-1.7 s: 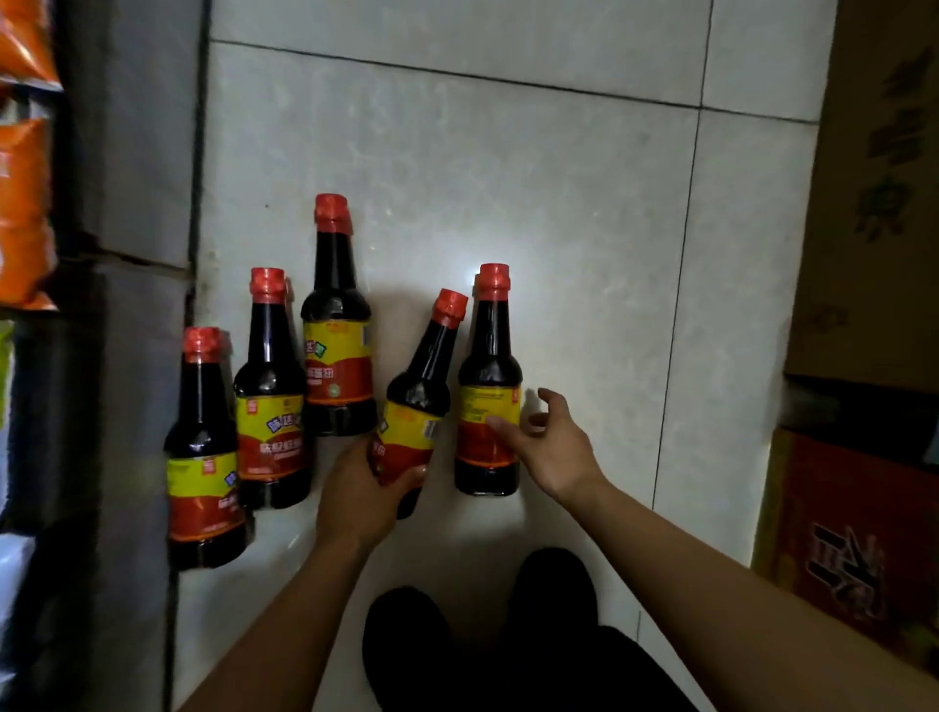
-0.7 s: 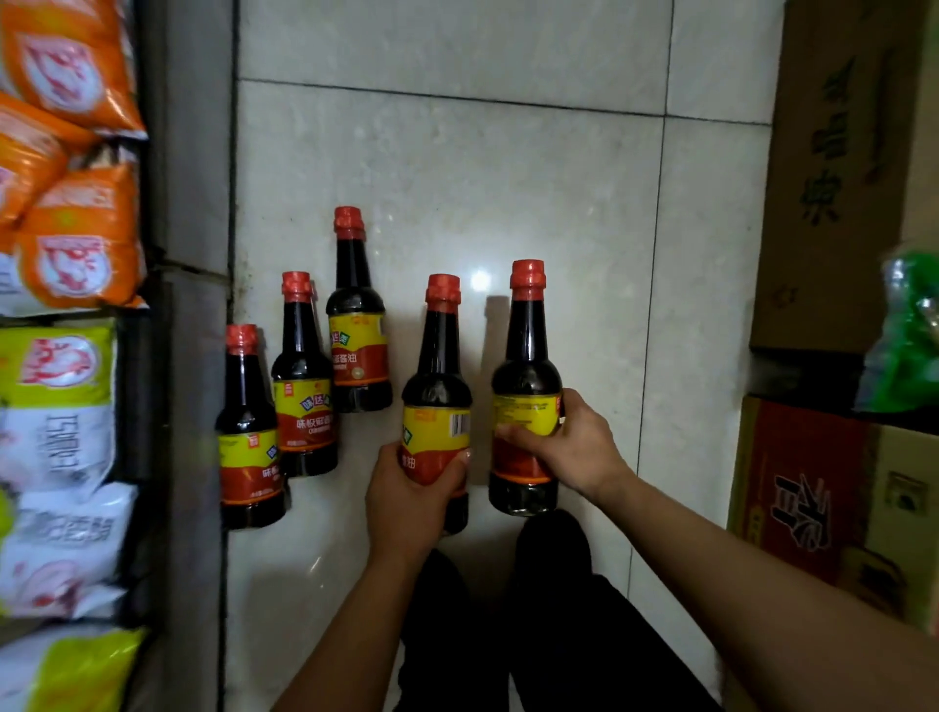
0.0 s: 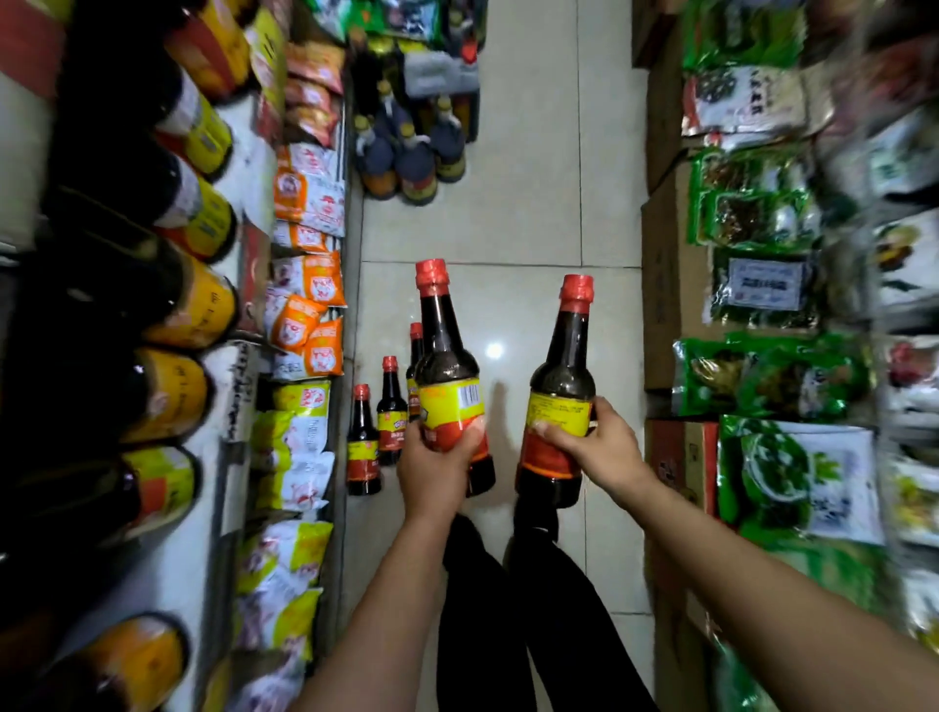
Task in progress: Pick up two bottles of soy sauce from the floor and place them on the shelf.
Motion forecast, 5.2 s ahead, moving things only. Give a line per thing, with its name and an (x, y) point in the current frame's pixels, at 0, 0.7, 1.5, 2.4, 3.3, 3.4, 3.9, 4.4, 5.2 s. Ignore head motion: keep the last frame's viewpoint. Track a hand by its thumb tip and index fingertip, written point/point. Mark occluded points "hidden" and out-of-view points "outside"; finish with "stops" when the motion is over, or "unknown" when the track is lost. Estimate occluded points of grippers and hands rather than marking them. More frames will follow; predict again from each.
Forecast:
red-capped soy sauce bottle: (450, 385) (329, 443) hidden hidden hidden hidden hidden hidden hidden
red-capped soy sauce bottle: (560, 396) (714, 441) hidden hidden hidden hidden hidden hidden hidden
left hand: (481, 420)/(449, 412) (423, 559)/(343, 538) unknown
right hand: (535, 424)/(564, 406) (661, 546)/(705, 432) unknown

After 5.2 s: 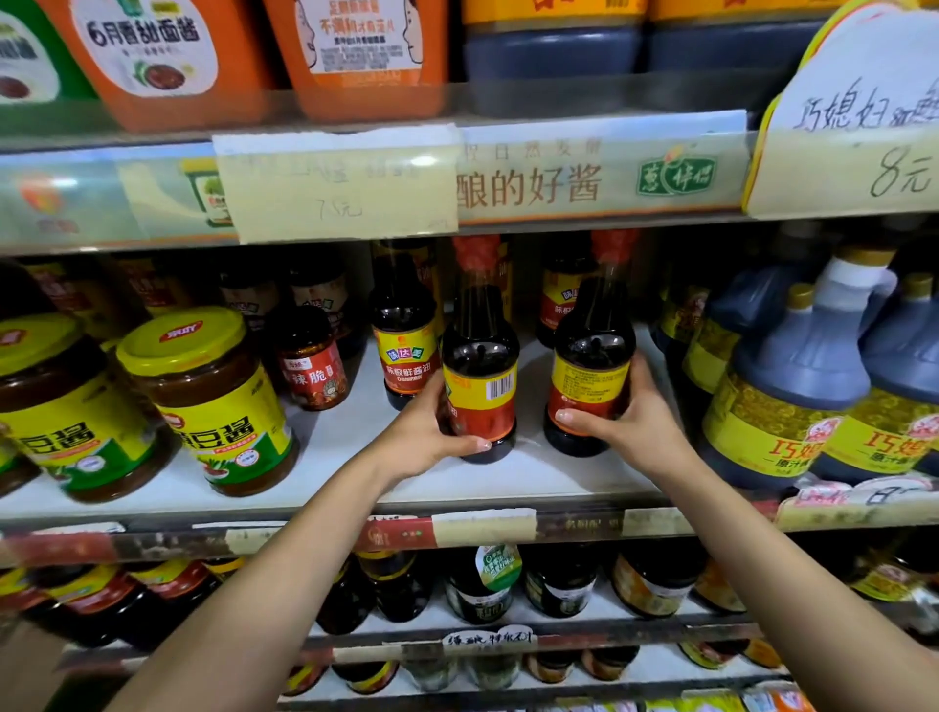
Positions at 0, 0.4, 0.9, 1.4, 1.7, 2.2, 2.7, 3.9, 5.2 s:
red-capped soy sauce bottle: (594, 352) (594, 352) (594, 353) (598, 352) (605, 353) (606, 355) (607, 353) (616, 355) (614, 354)
left hand: (490, 445)/(474, 366) (506, 443)/(472, 366) (509, 449)/(468, 371) (519, 452)/(475, 379) (522, 451)/(475, 378) (506, 460)/(477, 376) (518, 458)/(486, 380) (515, 437)/(481, 374) (515, 436)/(480, 371)
right hand: (556, 417)/(593, 351) (559, 418)/(595, 353) (548, 420)/(600, 354) (573, 431)/(607, 357) (591, 433)/(598, 358) (554, 421)/(613, 358) (577, 435)/(597, 358) (569, 434)/(618, 359) (579, 435)/(615, 360)

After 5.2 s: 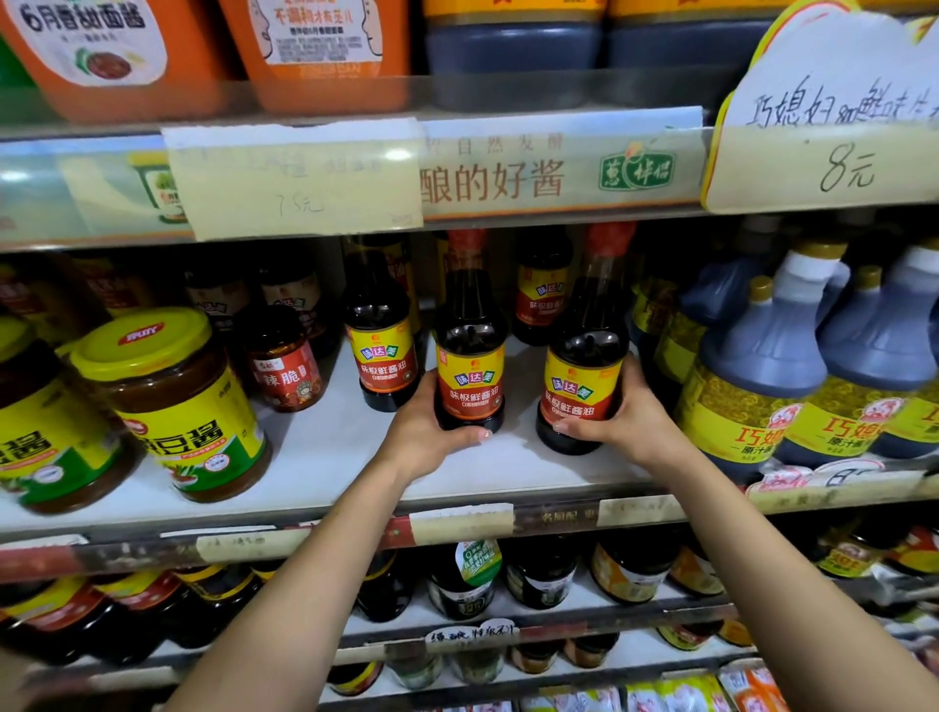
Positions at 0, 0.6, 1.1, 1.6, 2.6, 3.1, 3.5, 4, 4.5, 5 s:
red-capped soy sauce bottle: (469, 342) (469, 340) (468, 342) (471, 338) (478, 325) (477, 325) (482, 327) (482, 327) hidden hidden
red-capped soy sauce bottle: (587, 348) (584, 347) (578, 348) (573, 335) (570, 320) (568, 319) (573, 321) (573, 321) (573, 321) hidden
left hand: (492, 431)/(456, 367) (492, 431)/(457, 367) (490, 432)/(458, 368) (492, 431)/(462, 372) (494, 403)/(461, 351) (493, 402)/(462, 357) (495, 415)/(465, 381) (602, 570)/(603, 561) outside outside
right hand: (555, 428)/(588, 353) (549, 433)/(587, 367) (549, 439)/(584, 361) (551, 415)/(581, 353) (552, 388)/(578, 337) (564, 385)/(606, 340) (586, 414)/(608, 383) (734, 633)/(769, 607) outside outside

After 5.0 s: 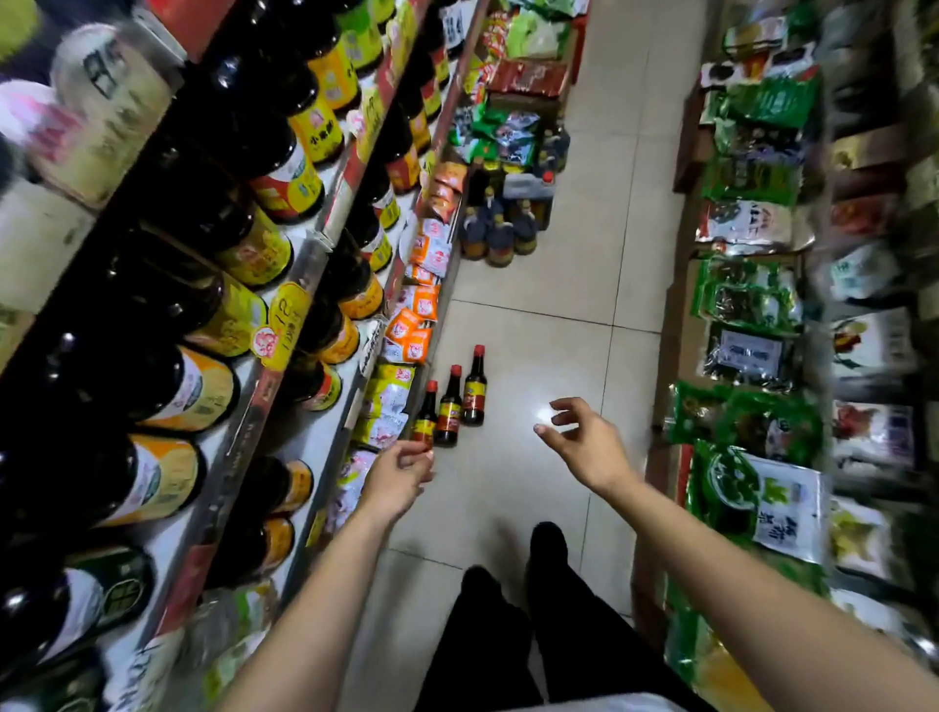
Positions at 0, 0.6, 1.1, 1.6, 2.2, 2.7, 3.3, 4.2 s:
red-capped soy sauce bottle: (449, 408) (449, 408) (449, 408) (452, 407) (454, 420) (458, 403) (464, 366) (450, 269)
red-capped soy sauce bottle: (475, 388) (475, 388) (475, 388) (475, 388) (477, 388) (492, 391) (518, 339) (546, 246)
left hand: (430, 456)/(428, 448) (402, 421)/(399, 416) (456, 399)/(449, 393) (457, 396)/(444, 382) (462, 406)/(448, 399) (467, 391)/(456, 379) (473, 359)/(465, 339) (458, 272)/(437, 228)
right hand: (535, 423)/(549, 405) (503, 379)/(516, 381) (497, 379)/(506, 379) (480, 381)/(488, 382) (465, 385)/(481, 380) (482, 385)/(494, 380) (504, 338)/(519, 323) (523, 265)/(540, 220)

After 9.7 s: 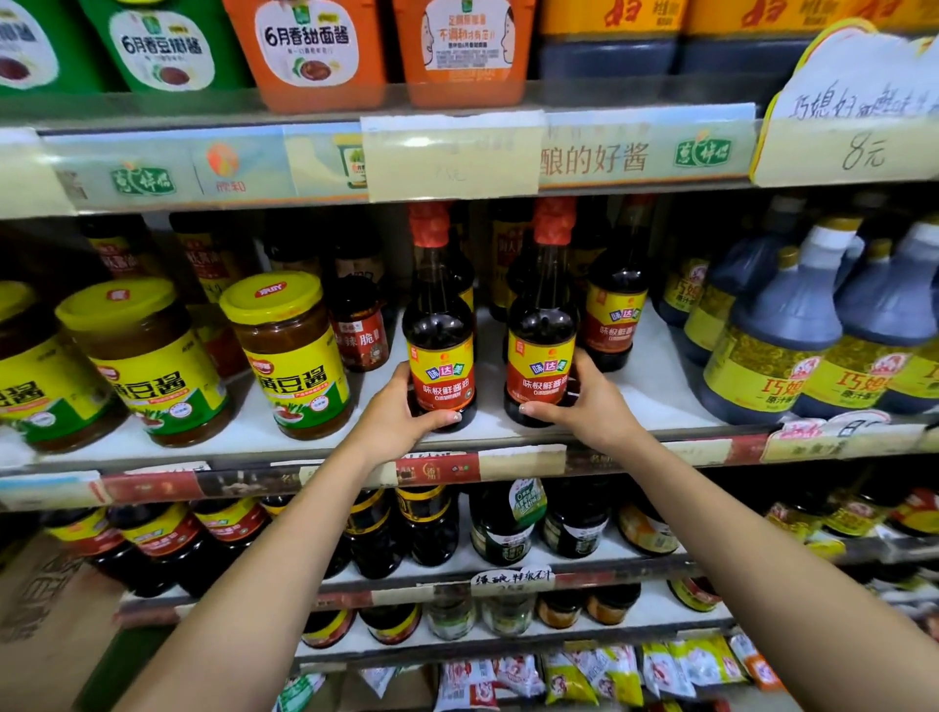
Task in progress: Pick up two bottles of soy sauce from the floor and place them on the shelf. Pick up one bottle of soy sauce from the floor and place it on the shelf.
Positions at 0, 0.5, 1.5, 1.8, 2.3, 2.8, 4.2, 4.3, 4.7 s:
left hand: (459, 411)/(432, 360) (462, 414)/(422, 370) outside/(874, 684) (867, 697)/(842, 671) (789, 706)/(775, 694) outside outside outside outside
right hand: (519, 407)/(546, 348) (588, 436)/(622, 382) outside outside outside outside outside outside outside

